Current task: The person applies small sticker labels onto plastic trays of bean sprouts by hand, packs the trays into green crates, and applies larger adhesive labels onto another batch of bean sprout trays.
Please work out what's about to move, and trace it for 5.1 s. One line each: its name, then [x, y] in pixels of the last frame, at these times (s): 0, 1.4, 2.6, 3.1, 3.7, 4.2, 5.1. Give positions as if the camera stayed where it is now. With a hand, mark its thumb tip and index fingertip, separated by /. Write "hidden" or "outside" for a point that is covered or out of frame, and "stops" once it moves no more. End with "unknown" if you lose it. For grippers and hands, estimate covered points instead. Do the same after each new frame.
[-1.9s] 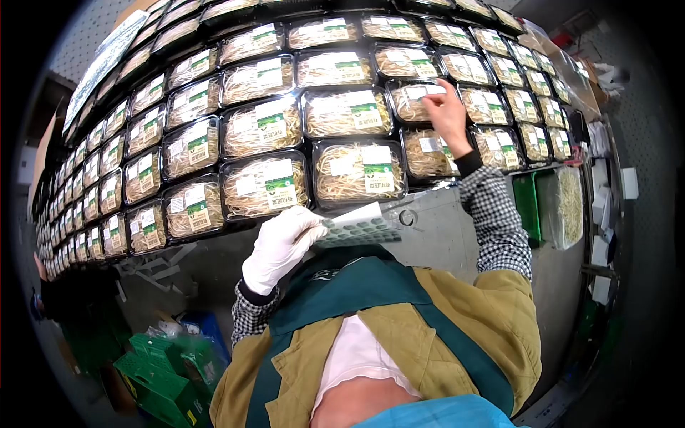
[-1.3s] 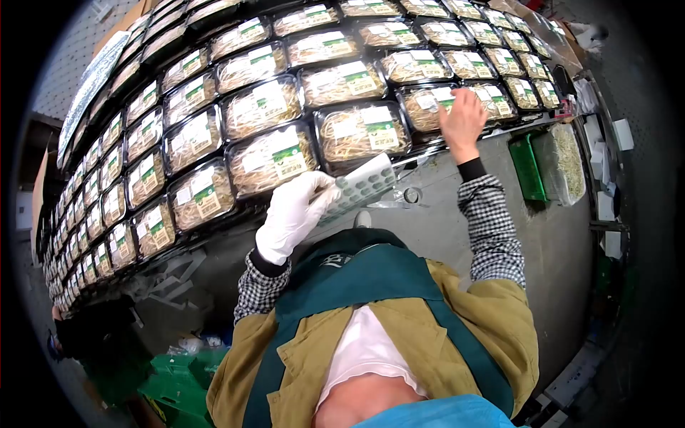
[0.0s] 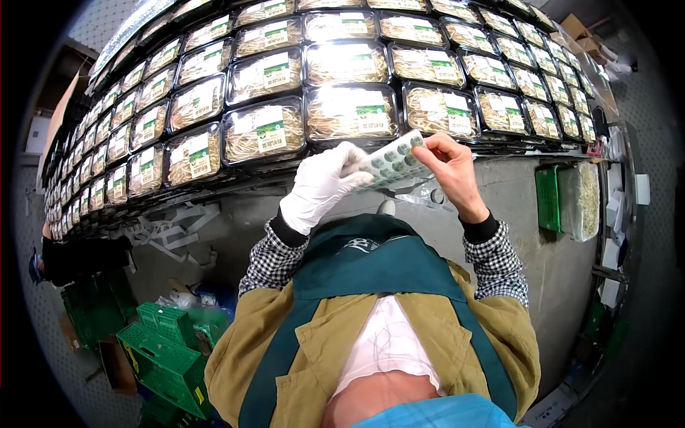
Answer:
sheet of small green round stickers: [387, 164] [350, 160] [283, 142] [201, 210] [223, 218] [212, 175] [210, 149]
left hand: [370, 176]/[364, 163] [324, 166]/[321, 165] [270, 141]/[267, 113] [185, 207]/[187, 202] [191, 197]/[196, 193] [178, 176]/[181, 169] [182, 147]/[187, 133]
right hand: [416, 152]/[416, 150] [428, 54]/[423, 32] [308, 127]/[304, 115] [223, 205]/[206, 172] [337, 117]/[346, 92] [346, 96]/[366, 72] [339, 38]/[349, 34]

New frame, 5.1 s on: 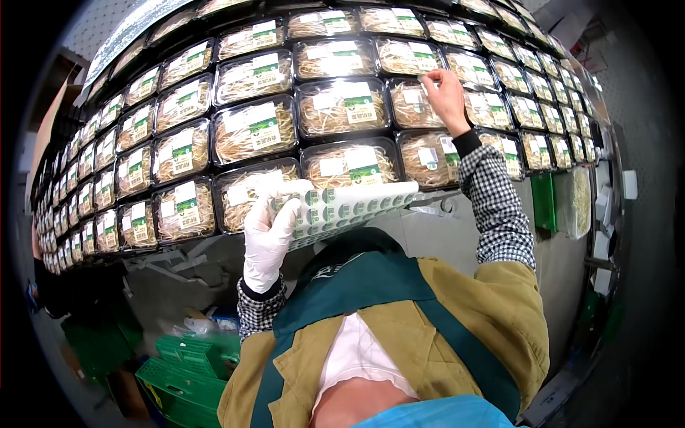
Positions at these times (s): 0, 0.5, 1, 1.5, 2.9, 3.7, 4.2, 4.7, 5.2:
sheet of small green round stickers: [342, 211] [331, 195] [337, 191] [333, 213] [246, 296] [206, 259] [202, 260] [162, 274] [183, 280]
left hand: [296, 205]/[299, 185] [288, 179]/[289, 171] [275, 176]/[282, 173] [276, 230]/[284, 214] [221, 275]/[222, 271] [175, 269]/[168, 254] [173, 268]/[163, 255] [134, 260]/[133, 251] [149, 255]/[151, 246]
right hand: [424, 79]/[432, 75] [334, 135]/[317, 114] [346, 88]/[331, 75] [384, 13]/outside [228, 181]/[231, 176] [302, 97]/[313, 101] [228, 209]/[226, 206] [187, 249]/[158, 229] [330, 187]/[342, 158]

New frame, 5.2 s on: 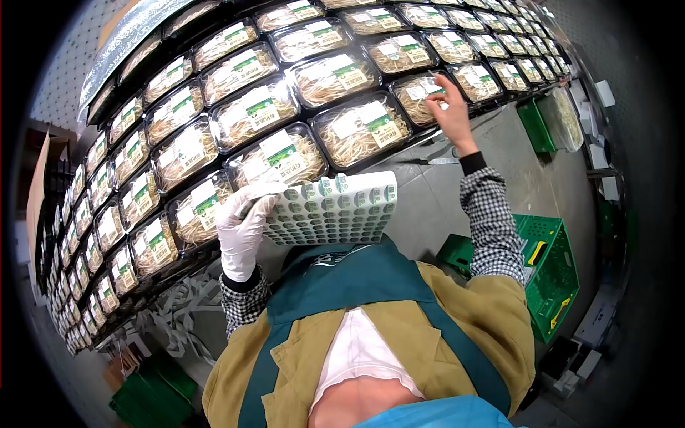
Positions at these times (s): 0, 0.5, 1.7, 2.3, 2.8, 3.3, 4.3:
sheet of small green round stickers: [330, 211] [281, 228] [259, 209] [232, 216] [219, 215] [176, 252] [174, 296]
left hand: [271, 197]/[270, 187] [225, 234]/[224, 224] [203, 198]/[204, 194] [183, 228]/[183, 221] [183, 232]/[178, 217] [145, 249]/[146, 241] [143, 293]/[147, 287]
right hand: [430, 100]/[435, 76] [356, 137]/[362, 111] [262, 117]/[248, 105] [287, 10]/outside [215, 41]/[220, 42] [147, 183]/[142, 171] [239, 60]/[224, 45]

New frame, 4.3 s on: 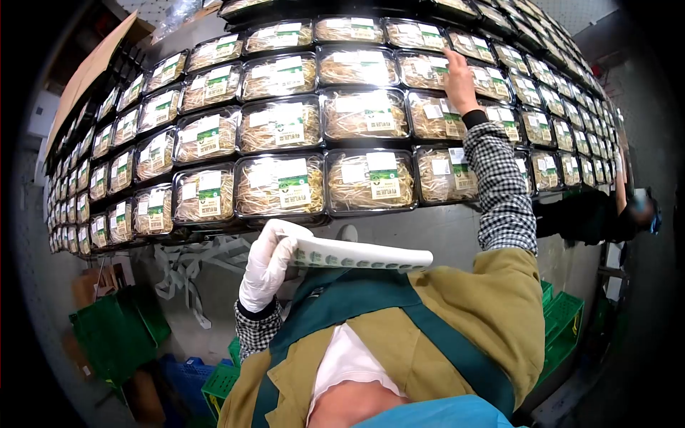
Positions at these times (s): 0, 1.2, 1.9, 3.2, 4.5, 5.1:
sheet of small green round stickers: [353, 257] [336, 288] [244, 265] [238, 263] [180, 238] [175, 285]
left hand: [293, 238]/[301, 233] [320, 261]/[308, 265] [209, 261]/[208, 244] [186, 237]/[188, 235] [156, 229]/[158, 224] [136, 257]/[139, 250]
right hand: [448, 67]/[447, 47] [337, 246]/[343, 242] [313, 257]/[313, 249] [351, 116]/[357, 89] [187, 217]/[175, 195] [261, 199]/[279, 168]

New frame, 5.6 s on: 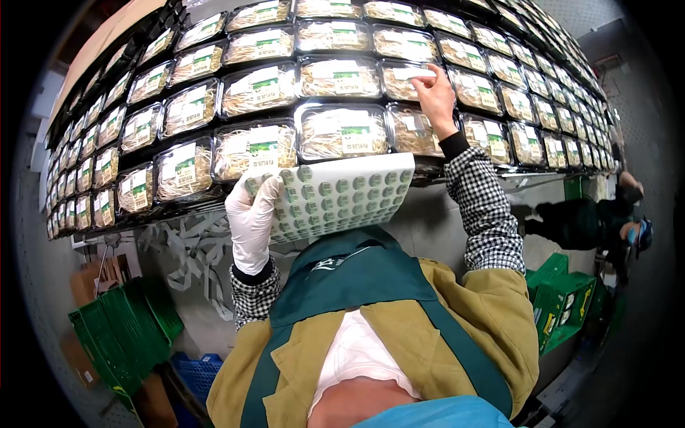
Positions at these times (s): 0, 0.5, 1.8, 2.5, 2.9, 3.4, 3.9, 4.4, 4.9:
sheet of small green round stickers: [337, 196] [344, 157] [314, 156] [281, 167] [260, 185] [266, 245] [216, 228] [223, 241] [232, 245]
left hand: [275, 180]/[278, 173] [285, 137]/[287, 117] [252, 165]/[254, 164] [239, 166]/[238, 154] [227, 168]/[230, 154] [258, 236]/[256, 221] [174, 230]/[166, 214] [175, 243]/[171, 239] [192, 231]/[188, 226]
right hand: [414, 80]/[427, 66] [400, 43]/[405, 41] [393, 4]/outside [328, 28]/[333, 29] [262, 69]/[266, 65] [321, 71]/[327, 76] [275, 162]/[275, 169] [262, 189]/[271, 176] [279, 187]/[274, 184]

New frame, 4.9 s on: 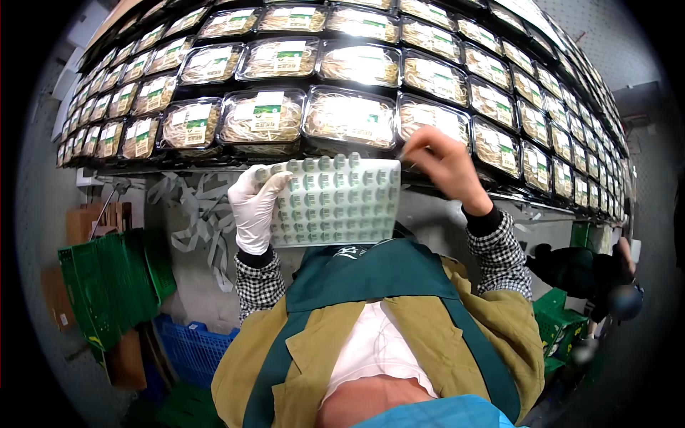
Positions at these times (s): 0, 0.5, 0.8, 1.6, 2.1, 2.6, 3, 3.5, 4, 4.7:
sheet of small green round stickers: [332, 201] [284, 197] [261, 210] [238, 206] [255, 195] [234, 200] [220, 185] [171, 135] [122, 133] [127, 141]
left hand: [286, 176]/[281, 169] [226, 186]/[221, 183] [209, 207]/[203, 206] [202, 197]/[199, 192] [207, 174]/[209, 171] [181, 203]/[181, 204] [164, 204]/[165, 211] [134, 145]/[133, 142] [115, 112]/[121, 115] [106, 137]/[112, 129]
right hand: [409, 155]/[406, 151] [433, 119]/[447, 94] [336, 120]/[349, 96] [253, 147]/[237, 130] [294, 60]/[287, 44] [366, 5]/outside outside outside [123, 112]/[119, 100] [278, 13]/outside

